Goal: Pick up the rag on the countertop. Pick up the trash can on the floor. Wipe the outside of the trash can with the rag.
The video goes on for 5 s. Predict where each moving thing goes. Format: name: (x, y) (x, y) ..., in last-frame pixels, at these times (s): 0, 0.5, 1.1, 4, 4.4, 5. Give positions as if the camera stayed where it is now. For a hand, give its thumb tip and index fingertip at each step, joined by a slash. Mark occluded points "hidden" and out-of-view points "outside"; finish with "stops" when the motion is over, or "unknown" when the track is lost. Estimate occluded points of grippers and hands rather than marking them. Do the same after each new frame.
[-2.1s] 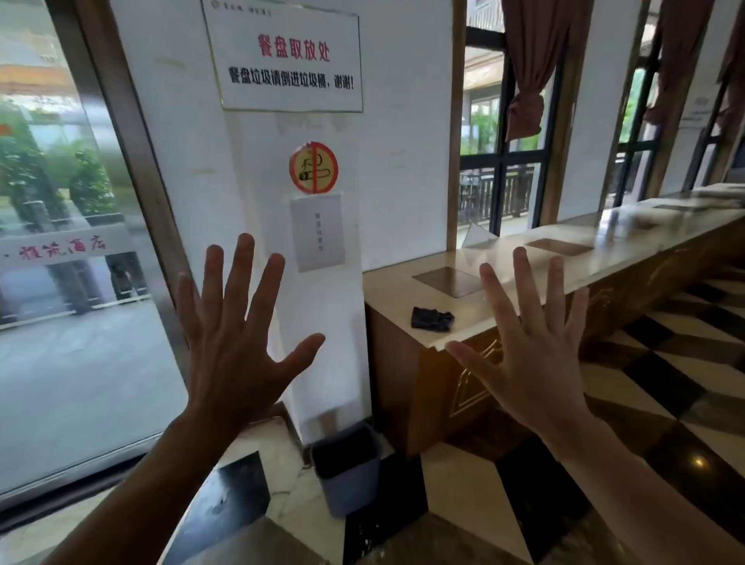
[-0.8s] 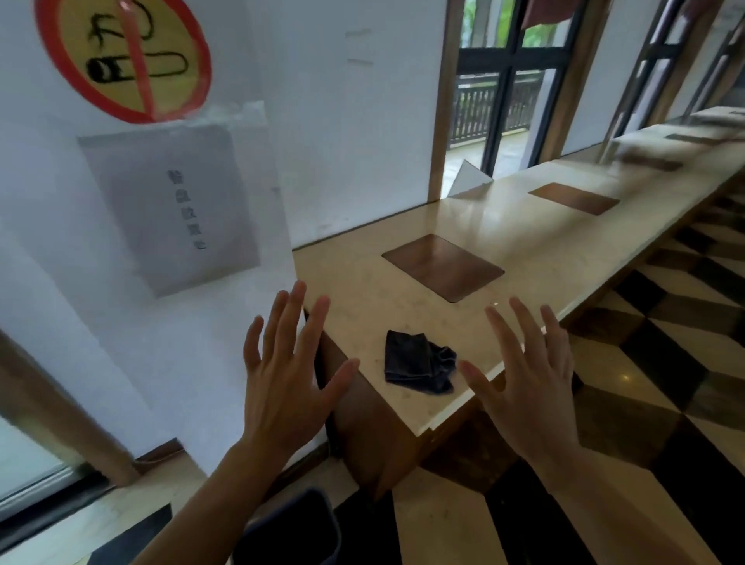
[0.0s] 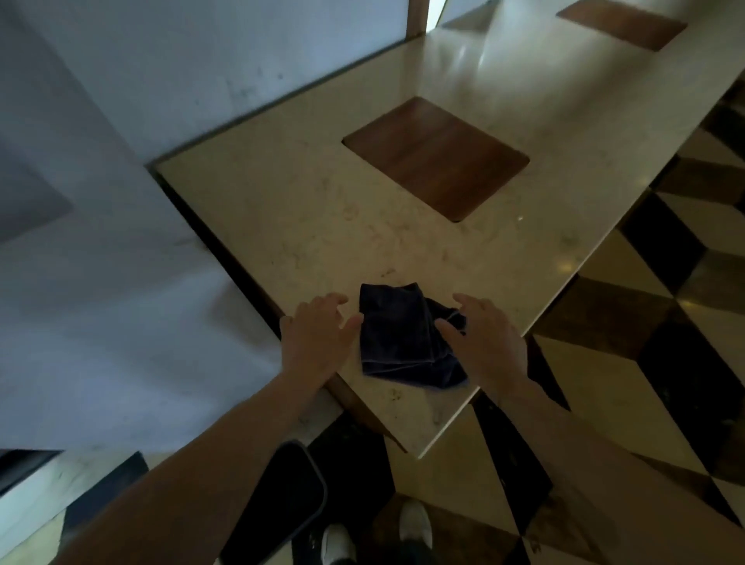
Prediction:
dark blue rag: (407, 335) (404, 336) (388, 300) hidden hidden outside
gray plastic trash can: (279, 501) (279, 501) (279, 501) (275, 497) (269, 518) (266, 537)
left hand: (359, 307)/(345, 294) (375, 298)/(365, 293) (343, 286)/(333, 275) outside/(258, 561) (240, 551)/(235, 554) outside
right hand: (437, 314)/(454, 290) (421, 315)/(433, 313) (433, 300)/(442, 287) unknown

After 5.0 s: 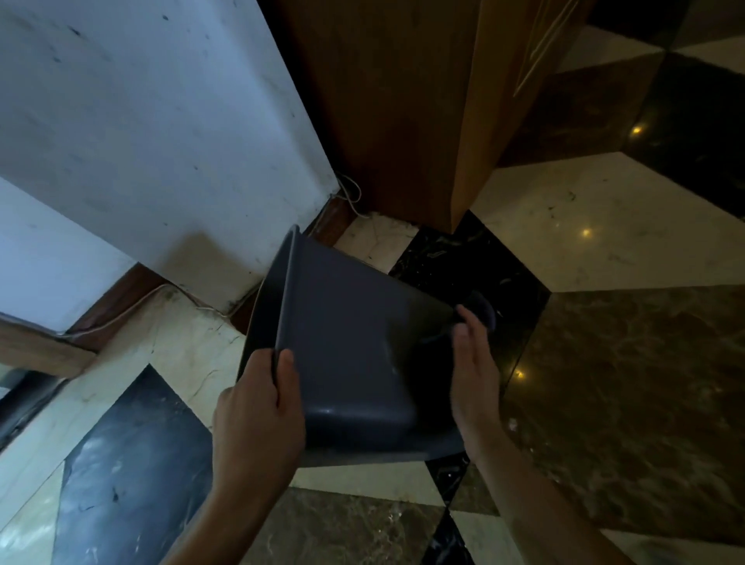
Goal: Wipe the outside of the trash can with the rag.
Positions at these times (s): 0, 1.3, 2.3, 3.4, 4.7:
dark blue rag: (448, 355) (345, 333) (480, 337) (514, 339) (502, 311)
gray plastic trash can: (343, 355) (378, 366) (362, 379) (390, 323) (398, 326)
left hand: (289, 348)/(296, 384) (290, 379)/(298, 408) (341, 228)/(331, 242) (318, 250)/(328, 298) (322, 289)/(343, 324)
right hand: (433, 329)/(434, 303) (341, 386)/(326, 347) (478, 337)/(479, 317) (533, 322)/(516, 306) (511, 278)/(499, 272)

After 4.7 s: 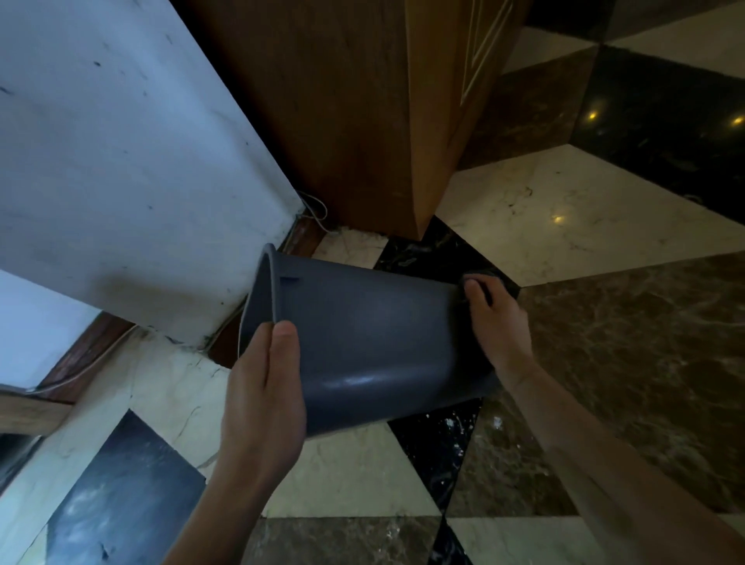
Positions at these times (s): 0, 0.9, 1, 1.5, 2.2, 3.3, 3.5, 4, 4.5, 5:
dark blue rag: (469, 315) (456, 315) (470, 336) (460, 364) (464, 416) (340, 314) (381, 310) (378, 291) (399, 326) (443, 359)
gray plastic trash can: (367, 344) (352, 364) (352, 370) (318, 391) (356, 361) (370, 354) (347, 368) (348, 368) (336, 377) (349, 388)
left hand: (278, 322)/(306, 352) (250, 361)/(278, 384) (247, 365)/(279, 386) (237, 290)/(245, 318) (274, 366)/(269, 383) (302, 368)/(301, 388) (276, 379)/(284, 401) (296, 383)/(296, 403) (263, 392)/(277, 419) (280, 312)/(300, 321)
right hand: (473, 282)/(463, 277) (468, 300)/(454, 284) (486, 304)/(468, 295) (464, 351)/(455, 336) (484, 372)/(468, 376) (335, 356)/(325, 316) (375, 332)/(371, 302) (372, 305)/(360, 286) (395, 351)/(392, 324) (449, 333)/(448, 323)

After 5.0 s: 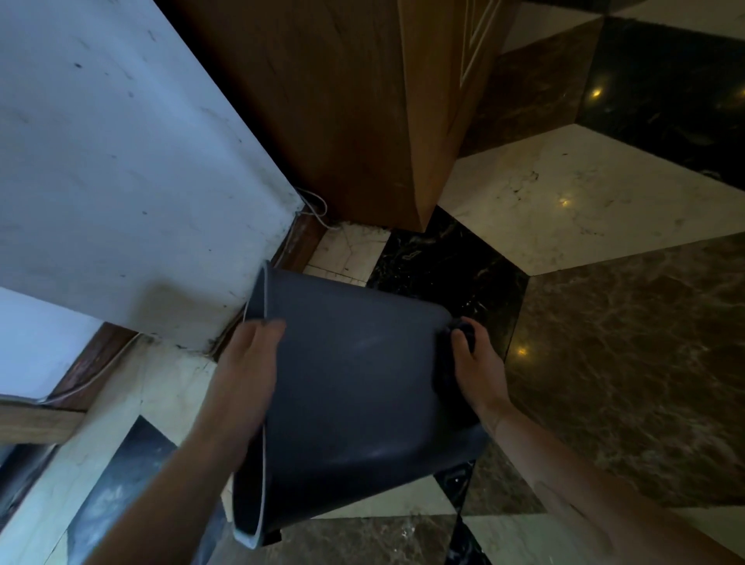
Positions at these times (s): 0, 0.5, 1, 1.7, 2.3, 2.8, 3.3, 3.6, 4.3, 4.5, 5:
dark blue rag: (453, 355) (464, 361) (469, 351) (460, 302) (343, 277) (461, 333) (341, 264) (414, 334) (460, 418) (462, 444) (406, 327)
gray plastic trash can: (355, 394) (361, 394) (339, 392) (339, 391) (370, 358) (358, 366) (362, 375) (322, 378) (282, 474) (280, 475) outside
left hand: (279, 318)/(301, 326) (277, 240)/(277, 268) (229, 351)/(243, 384) (242, 346)/(259, 387) (285, 331)/(296, 370) (260, 336)/(272, 381) (288, 355)/(297, 395) (226, 363)/(245, 404) (189, 329)/(207, 359) (216, 334)/(213, 368) (199, 423)/(211, 414)
right hand: (457, 329)/(457, 318) (474, 334)/(474, 320) (482, 324)/(475, 310) (450, 314)/(436, 295) (326, 326)/(319, 274) (463, 305)/(453, 300) (328, 306)/(314, 271) (407, 347)/(402, 312) (443, 384)/(435, 390) (436, 403)/(429, 414) (366, 283)/(373, 296)

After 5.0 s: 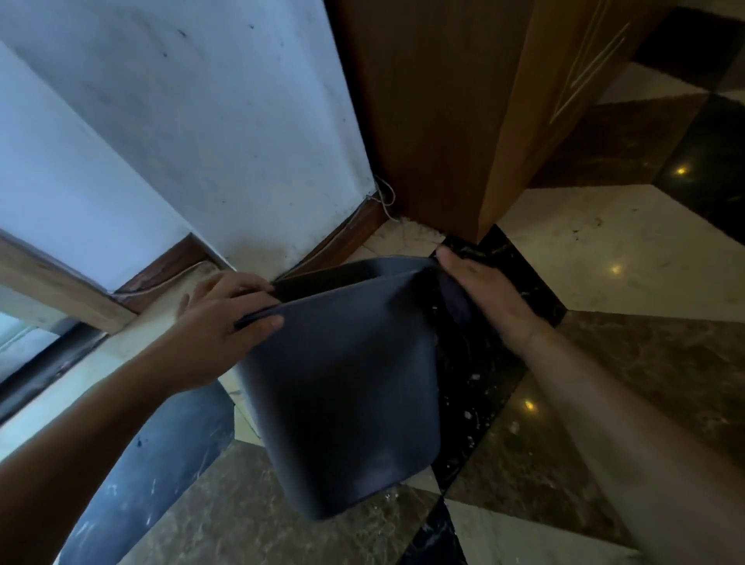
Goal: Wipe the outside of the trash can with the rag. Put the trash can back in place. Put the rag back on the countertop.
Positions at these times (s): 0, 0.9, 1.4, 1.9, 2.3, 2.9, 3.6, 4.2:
dark blue rag: (454, 301) (454, 283) (452, 268) (474, 241) outside hidden hidden hidden
gray plastic trash can: (347, 379) (340, 331) (355, 286) (361, 257) stops
left hand: (278, 317)/(282, 318) (212, 342)/(230, 340) (251, 312)/(257, 300) (229, 296)/(229, 294) outside unknown
right hand: (436, 251)/(430, 271) (409, 248)/(422, 267) (430, 221)/(438, 238) (473, 185)/(478, 198) outside unknown

